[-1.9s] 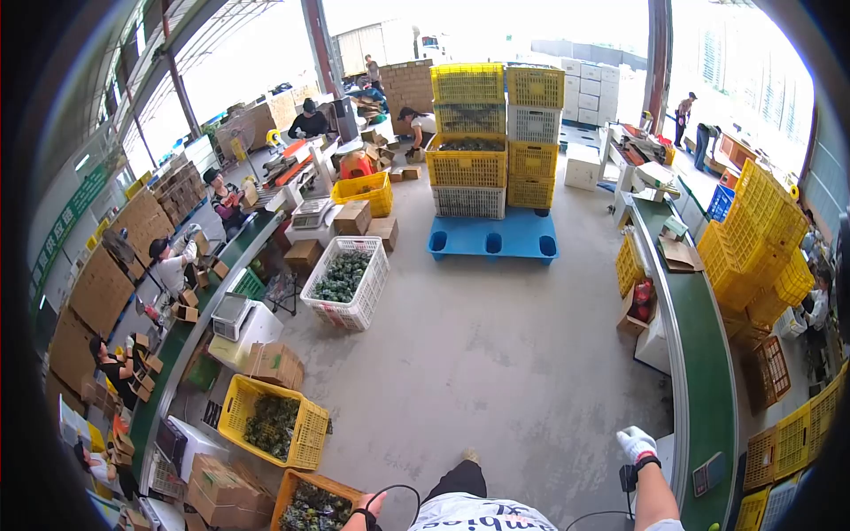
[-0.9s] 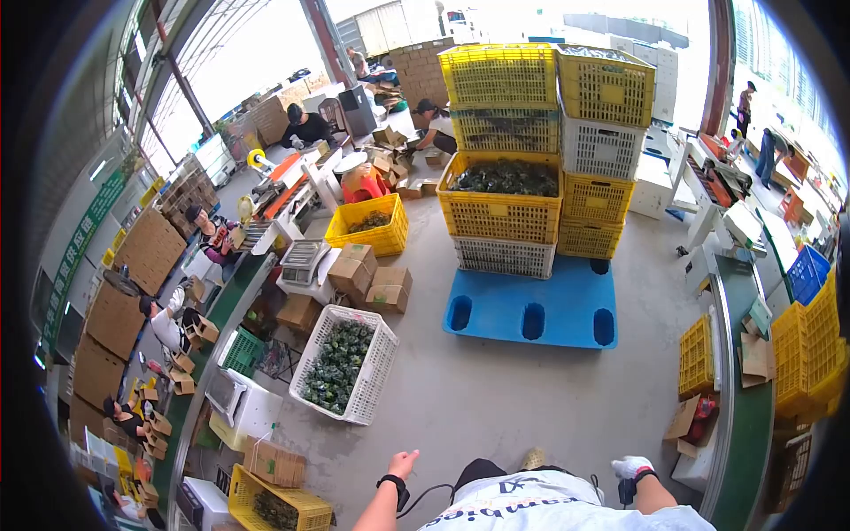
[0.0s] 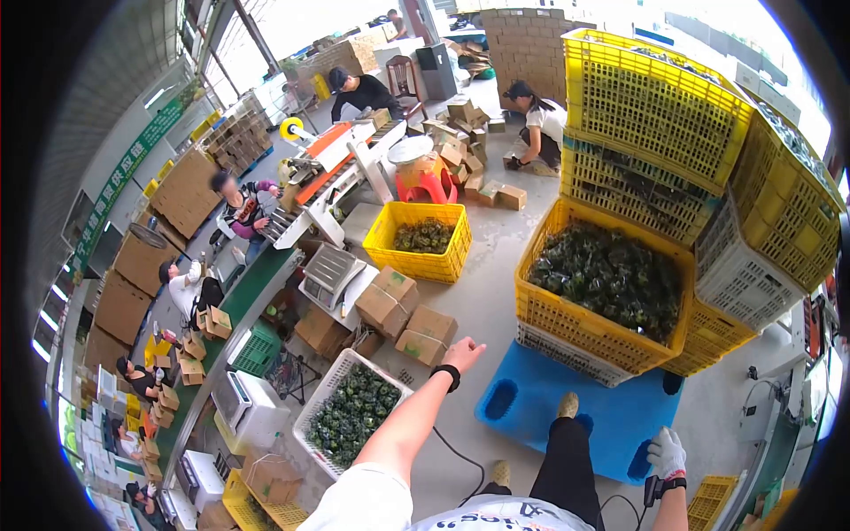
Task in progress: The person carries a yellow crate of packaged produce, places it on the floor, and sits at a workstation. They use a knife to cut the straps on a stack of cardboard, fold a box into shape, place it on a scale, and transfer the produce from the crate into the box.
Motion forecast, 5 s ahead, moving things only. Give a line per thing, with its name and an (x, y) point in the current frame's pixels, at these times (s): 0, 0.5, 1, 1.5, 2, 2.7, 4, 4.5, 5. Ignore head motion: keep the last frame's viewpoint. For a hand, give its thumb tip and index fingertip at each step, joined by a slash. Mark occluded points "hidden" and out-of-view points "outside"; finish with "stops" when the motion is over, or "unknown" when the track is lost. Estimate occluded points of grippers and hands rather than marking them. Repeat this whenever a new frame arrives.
yellow crate of wrapped produce: (604, 285) (605, 281) (601, 285) (598, 287) (584, 299) (571, 324) (569, 342) (570, 361) (570, 407)
left hand: (485, 345)/(474, 349) (537, 267)/(520, 258) (525, 264)/(521, 263) (531, 271)/(523, 268) (506, 302)/(495, 296) (489, 289)/(484, 282) (492, 318)/(489, 326) (488, 370)/(487, 384) (488, 454)/(494, 467)
right hand: (663, 429)/(658, 427) (678, 322)/(687, 320) (678, 320)/(685, 321) (682, 330)/(690, 329) (670, 311)/(674, 310) (658, 371)/(660, 371) (662, 331)/(668, 333) (657, 323)/(662, 320) (639, 343)/(639, 337)

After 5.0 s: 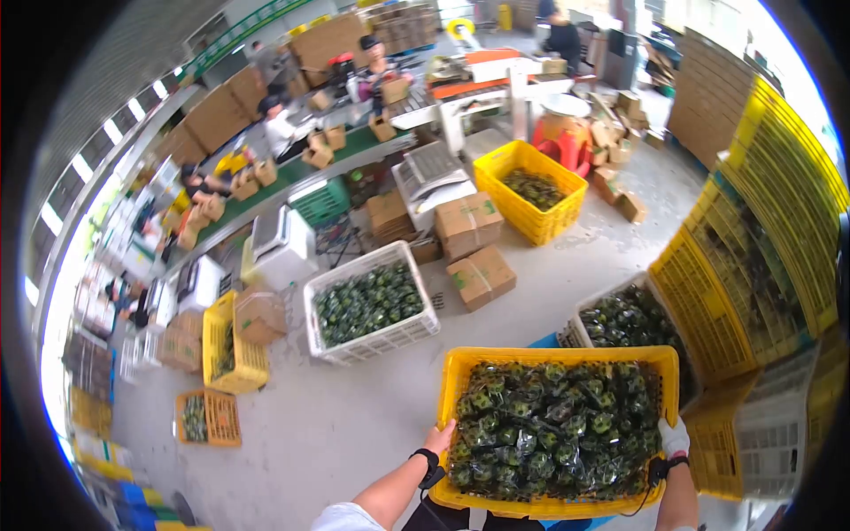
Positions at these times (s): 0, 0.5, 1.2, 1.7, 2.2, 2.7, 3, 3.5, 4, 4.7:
yellow crate of wrapped produce: (558, 430) (458, 466) (342, 511) (276, 530) (224, 522) (201, 526) (183, 512) (162, 505) (147, 485) (127, 454)
left hand: (454, 417)/(449, 434) (381, 472)/(382, 475) outside outside outside outside outside outside (162, 524)/(166, 528) (135, 483)/(137, 486)
right hand: (663, 419)/(665, 414) (578, 444)/(587, 436) (355, 437)/(366, 423) (237, 460)/(244, 452) (186, 455)/(191, 450) (163, 477)/(166, 472) (157, 462)/(161, 457) (140, 461)/(143, 457) (134, 448)/(139, 445) (118, 425)/(122, 424)

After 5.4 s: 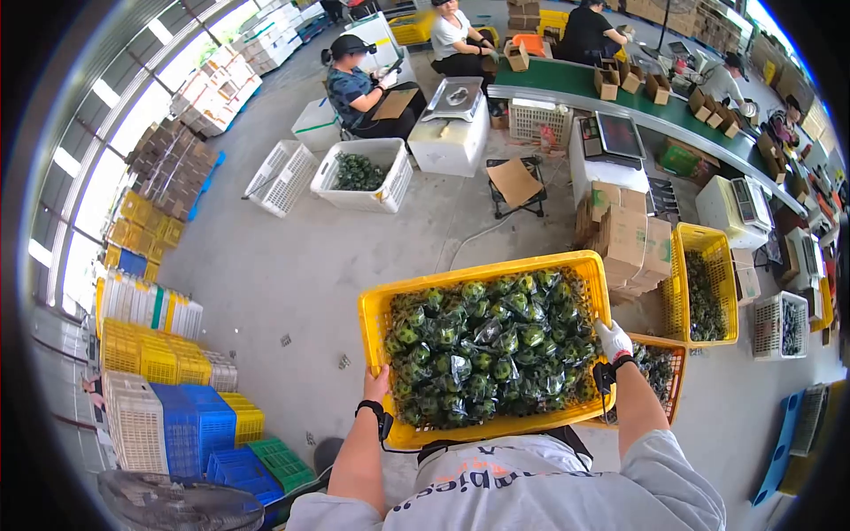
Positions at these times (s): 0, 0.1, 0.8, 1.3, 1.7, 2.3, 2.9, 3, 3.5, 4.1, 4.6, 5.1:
yellow crate of wrapped produce: (489, 345) (493, 330) (512, 245) (514, 231) (496, 239) (538, 274) (532, 274) stops
left hand: (385, 363)/(382, 365) (389, 340)/(385, 342) (424, 205)/(419, 205) (454, 177)/(450, 180) (470, 170)/(468, 171) (527, 214)/(524, 211) (528, 217)/(524, 214) (527, 217)/(524, 213) (476, 209)/(473, 211) (412, 172)/(409, 176) (478, 142)/(476, 146) (483, 129)/(481, 132)
right hand: (597, 321)/(600, 325) (603, 310)/(605, 315) (616, 265)/(615, 278) (596, 267)/(593, 281) (540, 310)/(536, 319) (568, 335)/(563, 340) (559, 337)/(552, 350) (558, 338)/(551, 350) (496, 255)/(498, 265) (496, 191)/(497, 201) (522, 163)/(522, 172) (517, 146)/(517, 155)

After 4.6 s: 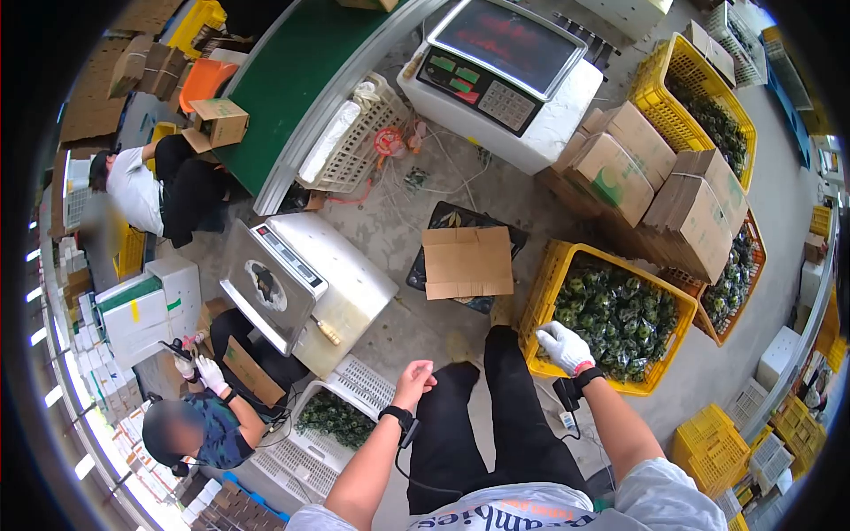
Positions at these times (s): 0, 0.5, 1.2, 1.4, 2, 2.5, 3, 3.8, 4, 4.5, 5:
plastic-wrapped green fruit: (416, 177) (416, 177) (416, 177) (416, 178) (514, 215) hidden hidden hidden hidden hidden hidden
left hand: (430, 364)/(431, 365) (389, 328)/(389, 328) (429, 179)/(422, 167) (426, 186)/(423, 175) (504, 224)/(513, 203) (517, 313)/(513, 295) (423, 363)/(404, 354) (429, 331)/(415, 325) (442, 330)/(428, 324) (485, 328)/(475, 321) (483, 318)/(470, 309)
right hand: (541, 335)/(544, 333) (504, 329)/(512, 329) (498, 263)/(503, 257) (503, 245)/(506, 242) (537, 234)/(545, 222) (611, 310)/(608, 316) (617, 348)/(604, 353) (636, 312)/(626, 320) (674, 320)/(663, 323) (662, 323)/(651, 325) (624, 348)/(608, 345)

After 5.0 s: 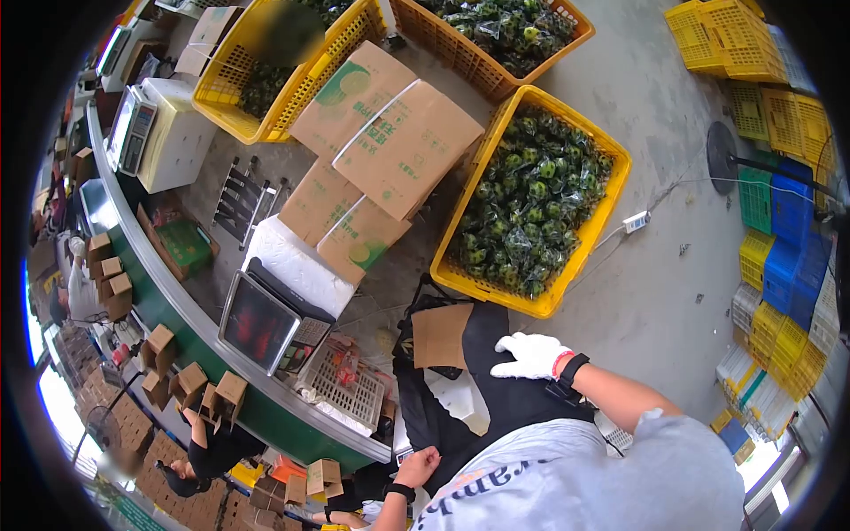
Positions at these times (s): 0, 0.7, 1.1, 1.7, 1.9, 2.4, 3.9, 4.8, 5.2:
folding stool topped with cardboard: (440, 335) (440, 335) (436, 337) (436, 340) (439, 344) (439, 351) (420, 346) (391, 360) hidden
left hand: (440, 458)/(434, 459) (378, 437)/(379, 443) (381, 397)/(381, 392) (375, 401)/(376, 397) (370, 400)/(372, 397) (359, 400)/(361, 397) (326, 363)/(326, 358) (338, 381)/(332, 378) (331, 402)/(335, 392)
right hand: (498, 370)/(504, 349) (401, 363)/(408, 352) (413, 335)/(399, 312) (411, 326)/(403, 311) (408, 325)/(406, 318) (411, 336)/(409, 324) (390, 325)/(392, 321) (374, 347)/(365, 335) (383, 372)/(377, 365)

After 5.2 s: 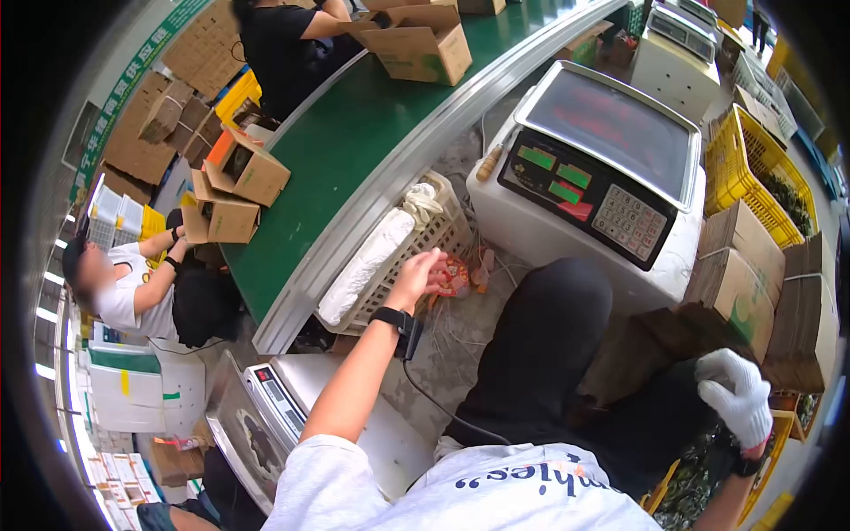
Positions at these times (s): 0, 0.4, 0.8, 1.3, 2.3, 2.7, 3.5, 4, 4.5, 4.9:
curved knife with wooden handle: (493, 158) (493, 158) (472, 156) (468, 131) (781, 370) (766, 315) (762, 289) (761, 277) (764, 282) hidden
left hand: (439, 244)/(448, 254) (499, 222)/(489, 218) (474, 160)/(465, 157) (461, 151)/(464, 160) (751, 320)/(747, 294) (748, 281)/(756, 247) (741, 282)/(748, 251) (751, 278)/(749, 253) stops
right hand: (708, 389)/(707, 372) (710, 362)/(711, 350) (713, 385)/(723, 374) (720, 431)/(725, 418) (774, 379)/(781, 363) (769, 345)/(772, 341) (761, 310)/(769, 314) (760, 302)/(769, 306) (761, 301)/(771, 306) unknown

